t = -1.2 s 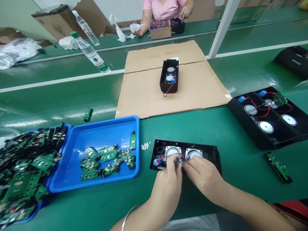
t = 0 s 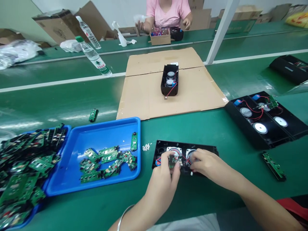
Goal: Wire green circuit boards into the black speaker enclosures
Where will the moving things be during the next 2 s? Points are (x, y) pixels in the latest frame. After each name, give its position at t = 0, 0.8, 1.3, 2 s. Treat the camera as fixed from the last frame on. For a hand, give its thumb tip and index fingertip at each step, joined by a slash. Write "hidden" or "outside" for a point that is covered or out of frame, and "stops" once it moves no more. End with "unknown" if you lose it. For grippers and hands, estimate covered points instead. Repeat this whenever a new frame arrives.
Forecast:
left hand: (176, 163)/(176, 155) (173, 169)/(178, 163) (173, 162)/(173, 157) (174, 165)/(180, 161)
right hand: (192, 167)/(192, 172) (187, 158)/(186, 161) (186, 159)/(184, 162) (183, 161)/(179, 160)

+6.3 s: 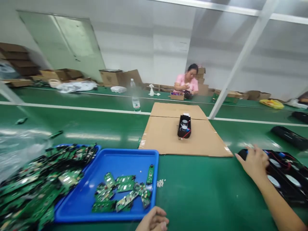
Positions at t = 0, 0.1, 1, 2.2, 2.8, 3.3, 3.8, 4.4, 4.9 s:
black speaker enclosure: (272, 180) (264, 173) stops
black speaker enclosure: (184, 126) (184, 126) (177, 148) (208, 204) stops
green circuit board: hidden hidden hidden (143, 209) (151, 216) (158, 216) (161, 213) (163, 213) (164, 219)
right hand: (237, 153)/(244, 147) (210, 145)/(209, 138) (185, 151)/(184, 152) (169, 205)/(163, 199) (170, 218)/(164, 219) (169, 219)/(167, 226) (170, 217)/(168, 226) (171, 217)/(170, 228) (170, 223)/outside

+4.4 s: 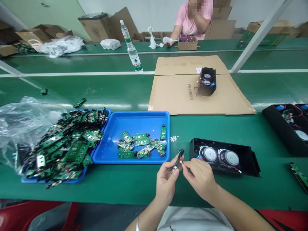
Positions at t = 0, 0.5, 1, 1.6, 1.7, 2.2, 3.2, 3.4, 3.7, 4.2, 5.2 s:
green circuit board: (178, 161) (179, 165) (179, 169) (194, 178) (207, 173) (206, 153) (201, 157) (204, 159) (207, 157) (206, 158) (194, 157)
left hand: (177, 170)/(176, 165) (176, 175)/(175, 171) (177, 178)/(174, 171) (200, 182)/(198, 175) (214, 177)/(211, 173) (209, 155)/(206, 147) (204, 158)/(207, 158) (204, 160)/(212, 154) (204, 159)/(214, 153) (205, 160)/(214, 154) (197, 158)/(198, 158)
right hand: (185, 164)/(184, 171) (185, 169)/(184, 176) (185, 174)/(184, 178) (239, 161)/(237, 164) (240, 168)/(234, 167) (229, 163)/(222, 167) (210, 161)/(207, 167) (212, 159)/(207, 164) (213, 157)/(209, 155) (213, 158)/(206, 151) (216, 156)/(209, 156)

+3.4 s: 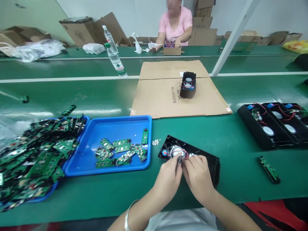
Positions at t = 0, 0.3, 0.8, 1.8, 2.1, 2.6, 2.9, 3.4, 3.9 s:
green circuit board: (179, 162) (181, 160) (178, 161) (170, 161) (173, 158) (177, 156) (179, 156) (182, 158) (183, 160)
left hand: (179, 163)/(187, 156) (178, 162)/(188, 155) (179, 163)/(187, 156) (172, 161)/(174, 162) (176, 158)/(175, 161) (180, 159)/(176, 164) (181, 159)/(177, 164) (182, 162)/(182, 164) (182, 164)/(182, 167)
right hand: (185, 162)/(182, 167) (187, 160)/(184, 158) (186, 160)/(180, 154) (191, 158)/(186, 159) (188, 166)/(183, 167) (189, 161)/(185, 166) (187, 163)/(186, 169) (190, 161)/(188, 165) (187, 162)/(184, 159)

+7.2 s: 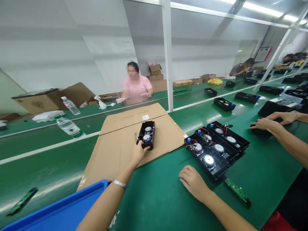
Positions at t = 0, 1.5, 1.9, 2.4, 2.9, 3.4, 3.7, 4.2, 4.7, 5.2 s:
black speaker enclosure: (146, 135) outside outside outside stops
green circuit board: (22, 201) hidden (15, 217) hidden outside outside outside outside outside outside
right hand: (183, 178)/(179, 178) outside outside outside outside outside outside (157, 230)/outside (158, 226)/(158, 223) outside

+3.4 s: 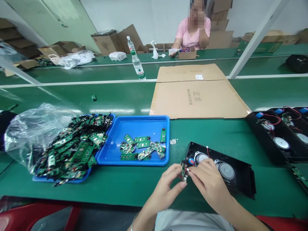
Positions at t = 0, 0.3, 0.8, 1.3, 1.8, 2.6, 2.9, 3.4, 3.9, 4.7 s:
green circuit board: (184, 172) (190, 177) (195, 169) (218, 172) (235, 158) (235, 159) (236, 157) (235, 156) (233, 161) (235, 172)
left hand: (185, 183)/(189, 169) (187, 190)/(192, 182) (189, 180)/(185, 170) (209, 188)/(199, 177) (214, 170)/(209, 162) (213, 170)/(216, 163) (214, 169)/(219, 162) (217, 166)/(222, 165) (215, 170)/(219, 163) (203, 182)/(219, 173)
right hand: (192, 171)/(188, 175) (195, 175)/(190, 181) (223, 160)/(219, 160) (222, 158)/(219, 156) (231, 166)/(222, 163) (225, 169)/(220, 176) (226, 168)/(220, 174) (221, 166)/(214, 159) (220, 168)/(218, 159) (220, 169)/(222, 173)

